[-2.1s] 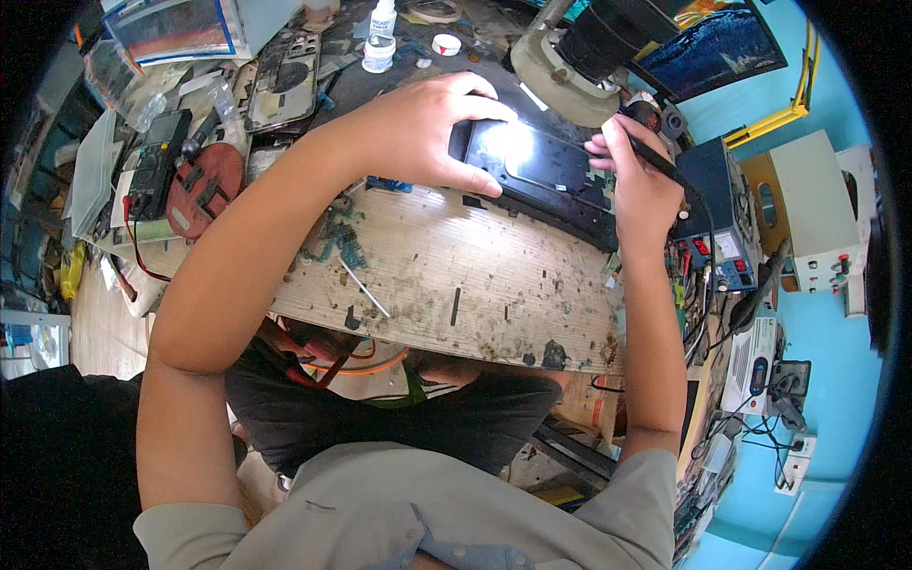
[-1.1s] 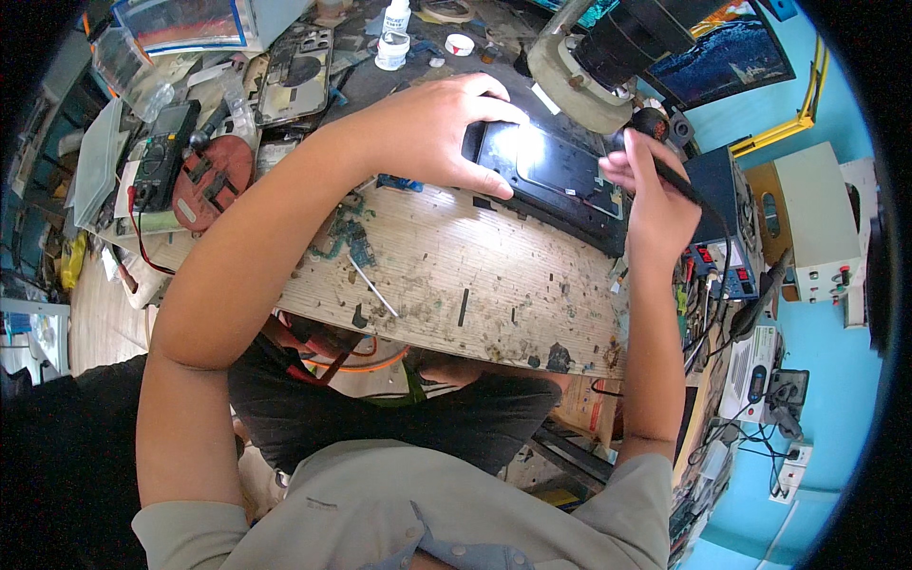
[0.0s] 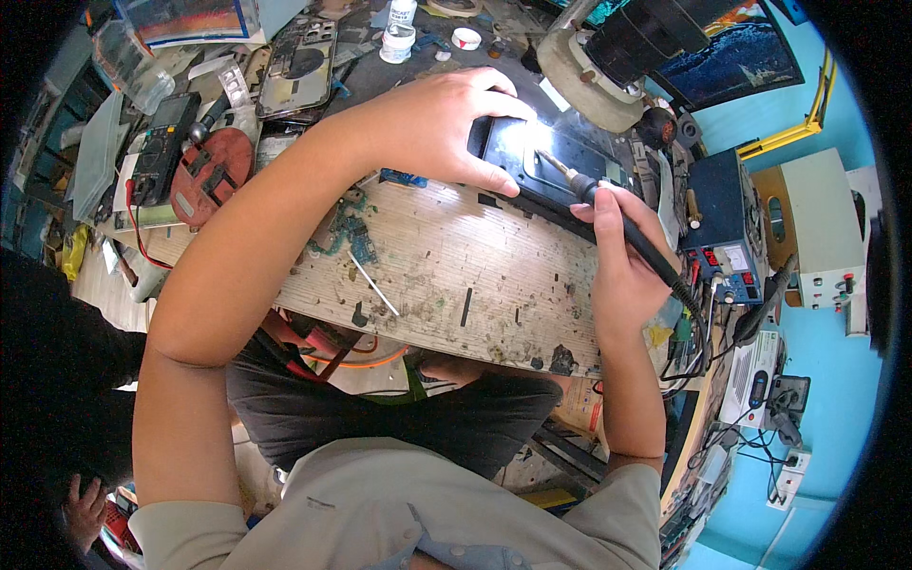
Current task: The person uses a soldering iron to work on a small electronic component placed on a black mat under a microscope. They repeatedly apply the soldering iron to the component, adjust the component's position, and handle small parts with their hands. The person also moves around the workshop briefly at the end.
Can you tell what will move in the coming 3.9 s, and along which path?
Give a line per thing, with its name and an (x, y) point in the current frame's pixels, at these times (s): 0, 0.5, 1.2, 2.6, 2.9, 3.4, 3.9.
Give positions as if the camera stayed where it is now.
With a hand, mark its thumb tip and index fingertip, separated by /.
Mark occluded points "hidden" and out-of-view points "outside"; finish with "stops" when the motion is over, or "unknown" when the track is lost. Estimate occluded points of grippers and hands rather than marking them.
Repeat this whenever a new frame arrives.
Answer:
black-handled soldering iron: (594, 194) (595, 194) (595, 202) (649, 136) (650, 134) (629, 186) (601, 205)
right hand: (597, 198)/(599, 186) (597, 195)/(599, 183) (596, 204)/(600, 191) (623, 116)/(623, 114) (624, 114)/(624, 114) (634, 184)/(633, 175) (605, 208)/(607, 194)

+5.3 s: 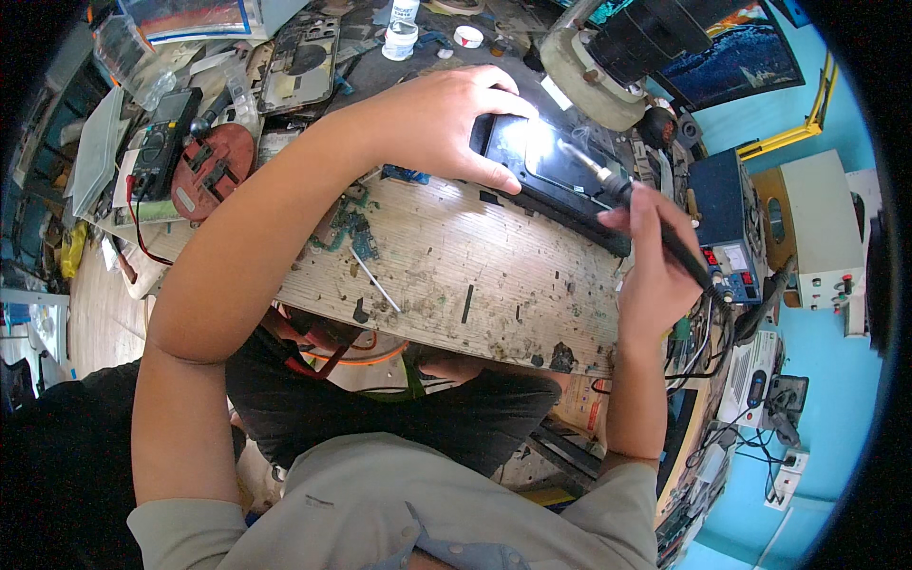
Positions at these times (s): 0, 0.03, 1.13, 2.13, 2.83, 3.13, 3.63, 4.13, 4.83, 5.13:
black-handled soldering iron: (631, 197) (636, 190) (658, 130) (607, 201) (605, 207) (605, 207) (608, 208) (602, 199) (613, 189) (610, 188)
right hand: (633, 198)/(635, 185) (639, 189)/(640, 178) (630, 108)/(627, 106) (614, 207)/(616, 191) (612, 210)/(615, 194) (612, 212)/(615, 195) (614, 214)/(618, 197) (609, 203)/(612, 188) (610, 191)/(618, 177) (605, 193)/(618, 183)

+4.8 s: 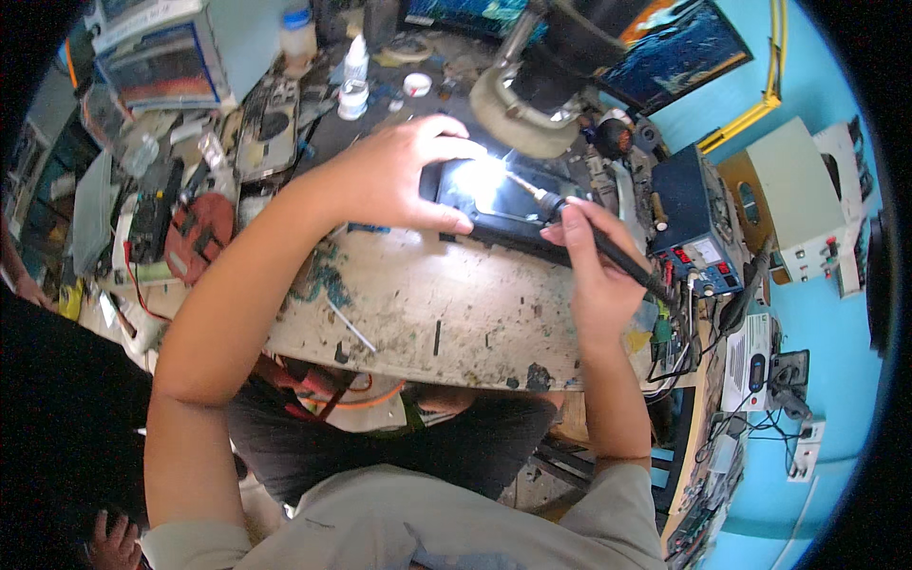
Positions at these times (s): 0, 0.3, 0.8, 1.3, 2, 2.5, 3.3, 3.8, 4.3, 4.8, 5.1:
black-handled soldering iron: (564, 214) (563, 214) (562, 217) (565, 217) (681, 240) (706, 222) (708, 224) (705, 219) (705, 218) (705, 287) (643, 345)
thin piece of wire: hidden hidden hidden hidden hidden hidden hidden hidden hidden (576, 323) (583, 353)
left hand: (453, 227)/(475, 152) (448, 231)/(477, 157) (449, 233)/(474, 158) (448, 233)/(470, 155) (394, 54)/(377, 61) outside/(263, 2) (421, 197)/(406, 200) (536, 296)/(546, 276) (539, 303)/(540, 293) (567, 323)/(565, 317) (568, 353)/(564, 341)
right hand: (562, 216)/(568, 202) (558, 219)/(570, 207) (552, 223)/(571, 211) (558, 219)/(577, 208) (674, 212)/(672, 200) (708, 215)/(706, 194) (712, 218)/(709, 196) (708, 211)/(702, 189) (704, 210)/(700, 188) (676, 303)/(697, 279) (588, 371)/(634, 341)

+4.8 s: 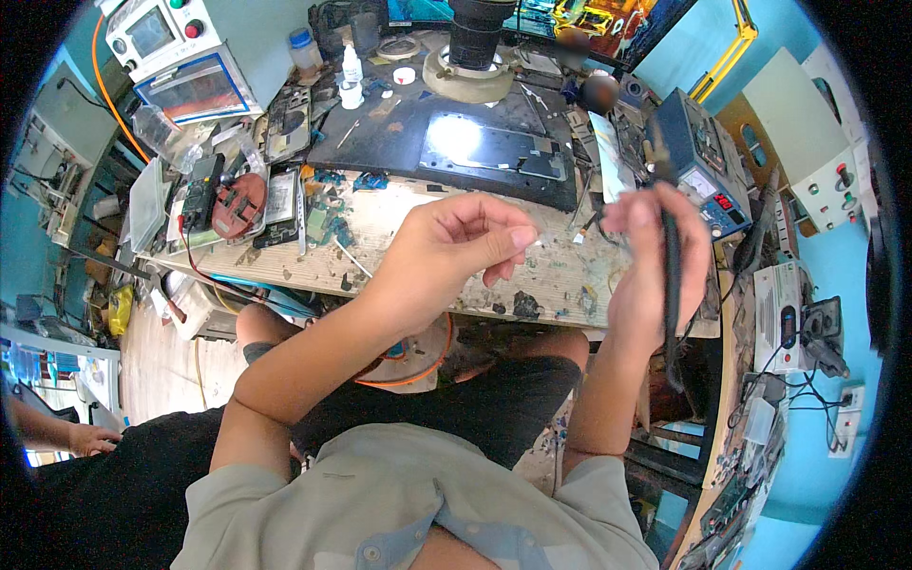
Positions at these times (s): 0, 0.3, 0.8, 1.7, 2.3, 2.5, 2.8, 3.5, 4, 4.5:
black-handled soldering iron: (667, 192) (603, 249) (580, 256) (552, 268) (544, 255) (567, 263) (590, 260) (584, 277) (660, 294) (682, 300)
thin piece of wire: (539, 237) (542, 259) (526, 274) (505, 284) (475, 260) hidden hidden hidden hidden hidden
left hand: (526, 234)/(530, 234) (525, 257)/(526, 251) (503, 272)/(501, 267) (492, 289)/(490, 285) (475, 257)/(473, 248) (452, 254)/(449, 246) (456, 268)/(454, 258) (437, 259)/(437, 247) (437, 253)/(436, 240) (591, 223)/(590, 220)
right hand: (637, 210)/(659, 187) (552, 278)/(593, 245) (555, 273)/(574, 252) (517, 292)/(539, 269) (518, 280)/(533, 250) (552, 282)/(566, 249) (576, 276)/(590, 247) (576, 296)/(599, 268) (659, 312)/(671, 290) (681, 318)/(693, 301)

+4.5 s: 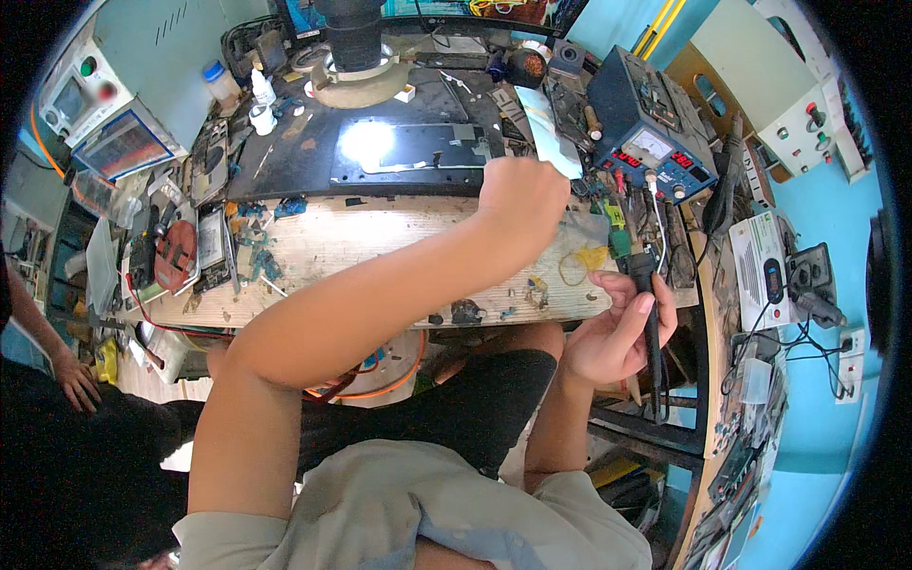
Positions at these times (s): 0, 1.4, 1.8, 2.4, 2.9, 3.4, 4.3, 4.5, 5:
black-handled soldering iron: (643, 278) (641, 208) (642, 94) (598, 66) hidden hidden hidden hidden hidden
long metal tweezers: hidden (470, 217) (319, 221) stops
left hand: (531, 207)/(531, 203) (432, 254)/(417, 246) (315, 260)/(313, 244) (322, 280)/(311, 270) (326, 284)/(316, 282) (324, 285)/(315, 281) (266, 269)/(255, 251) (282, 235)/(273, 212) (292, 228)/(283, 222)
right hand: (644, 298)/(657, 276) (642, 211)/(646, 187) (631, 78)/(627, 84) (614, 55)/(613, 61) (630, 50)/(609, 47) (628, 42)/(602, 39) (526, 256)/(514, 236) (527, 251)/(512, 233) (536, 247)/(519, 234)

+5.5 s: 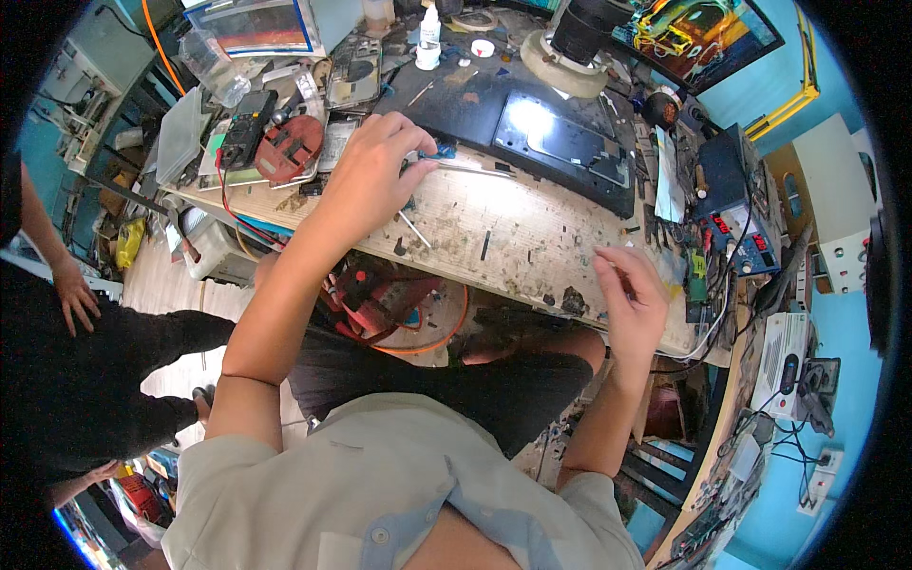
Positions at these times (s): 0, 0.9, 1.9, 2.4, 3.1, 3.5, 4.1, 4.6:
thin piece of wire: hidden hidden (496, 237) (501, 233) (506, 225) (509, 219) (516, 120) (510, 111)
left hand: (428, 167)/(422, 155) (467, 226)/(454, 217) (480, 235)/(475, 226) (490, 235)/(484, 233) (477, 212)/(469, 213) (498, 218)/(487, 212) (512, 120)/(499, 121) (506, 102)/(495, 100)
right hand: (593, 264)/(600, 244) (500, 248)/(505, 228) (509, 238)/(517, 221) (509, 238)/(517, 241) (534, 239)/(532, 242) (519, 227)/(518, 220) (580, 154)/(595, 148) (580, 139)/(598, 131)

